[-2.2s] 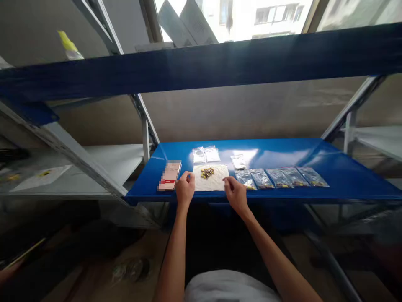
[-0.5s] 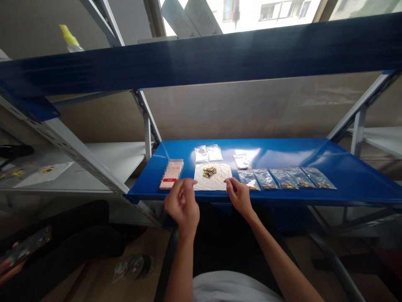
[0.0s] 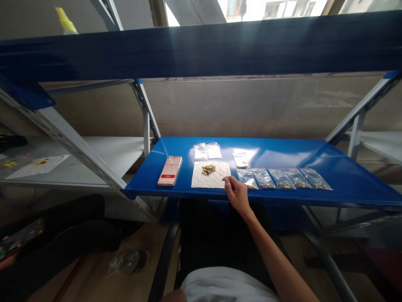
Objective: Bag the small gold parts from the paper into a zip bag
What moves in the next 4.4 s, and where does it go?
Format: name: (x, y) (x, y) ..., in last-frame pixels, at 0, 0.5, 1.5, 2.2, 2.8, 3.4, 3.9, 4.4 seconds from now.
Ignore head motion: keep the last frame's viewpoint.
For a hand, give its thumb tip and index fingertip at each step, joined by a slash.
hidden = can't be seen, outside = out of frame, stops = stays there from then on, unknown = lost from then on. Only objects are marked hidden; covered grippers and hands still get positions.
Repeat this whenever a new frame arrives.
small clear zip bag: (214, 151) (214, 151) (212, 153) (209, 178) (205, 179) (204, 180) stops
small gold part: hidden hidden hidden hidden hidden (214, 163) (202, 172) hidden
right hand: (226, 180)/(222, 183) (226, 176)/(222, 179) (218, 158)/(218, 156) (212, 176)/(213, 181) (212, 167)/(211, 167) (215, 163)/(214, 164) (205, 171)/(202, 173) (218, 167)/(215, 168)

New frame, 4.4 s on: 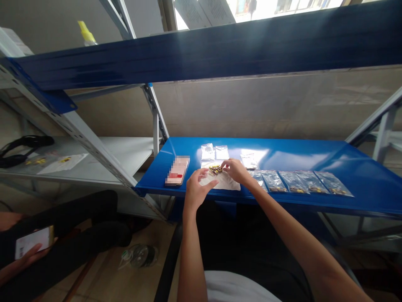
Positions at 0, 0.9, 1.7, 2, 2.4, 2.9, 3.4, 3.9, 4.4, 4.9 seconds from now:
small gold part: (222, 168) (211, 173) hidden hidden hidden hidden hidden hidden hidden hidden
right hand: (225, 168)/(222, 169) (213, 173)/(212, 179) (223, 171)/(221, 171) (224, 171)/(224, 170) (216, 172)/(217, 172) (221, 169)/(219, 171) (221, 170)/(220, 172) (222, 168)/(221, 170) (217, 170)/(213, 173) (224, 170)/(222, 172)

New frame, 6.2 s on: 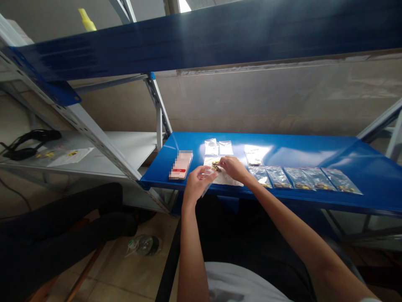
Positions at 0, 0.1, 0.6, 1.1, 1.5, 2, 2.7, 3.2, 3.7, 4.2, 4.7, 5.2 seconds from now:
small clear zip bag: (209, 177) (209, 177) (209, 176) (208, 176) (211, 176) (220, 179) (231, 177) (233, 175) (236, 179) (258, 178) (273, 154) (270, 153)
small gold part: hidden hidden hidden (225, 162) (213, 167) hidden hidden hidden hidden hidden hidden hidden
left hand: (217, 173)/(212, 169) (217, 173)/(212, 169) (217, 174)/(212, 169) (217, 174)/(211, 169) (221, 175)/(214, 169) (219, 169)/(217, 167) (225, 168)/(224, 171) (228, 166)/(228, 169) (236, 170)/(235, 174) (255, 167)/(256, 171) (278, 149)/(276, 146) (269, 154)/(267, 149)
right hand: (221, 164)/(220, 167) (221, 163)/(220, 165) (226, 161)/(221, 163) (228, 161)/(225, 162) (218, 166)/(216, 170) (223, 175)/(225, 176) (235, 168)/(236, 169) (241, 166)/(240, 169) (238, 171)/(239, 176) (259, 170)/(257, 171) (280, 144)/(278, 148) (272, 152)/(270, 145)

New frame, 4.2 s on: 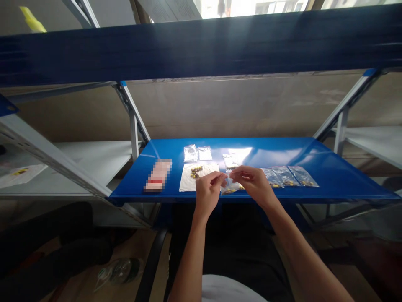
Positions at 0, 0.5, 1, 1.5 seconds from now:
small clear zip bag: (231, 183) (247, 157) (245, 156) (238, 159)
left hand: (227, 173)/(229, 176) (251, 153)/(249, 150) (245, 157)/(242, 152) (231, 156)/(230, 153)
right hand: (230, 175)/(230, 176) (253, 148)/(251, 151) (247, 155)/(246, 149) (245, 154)/(239, 153)

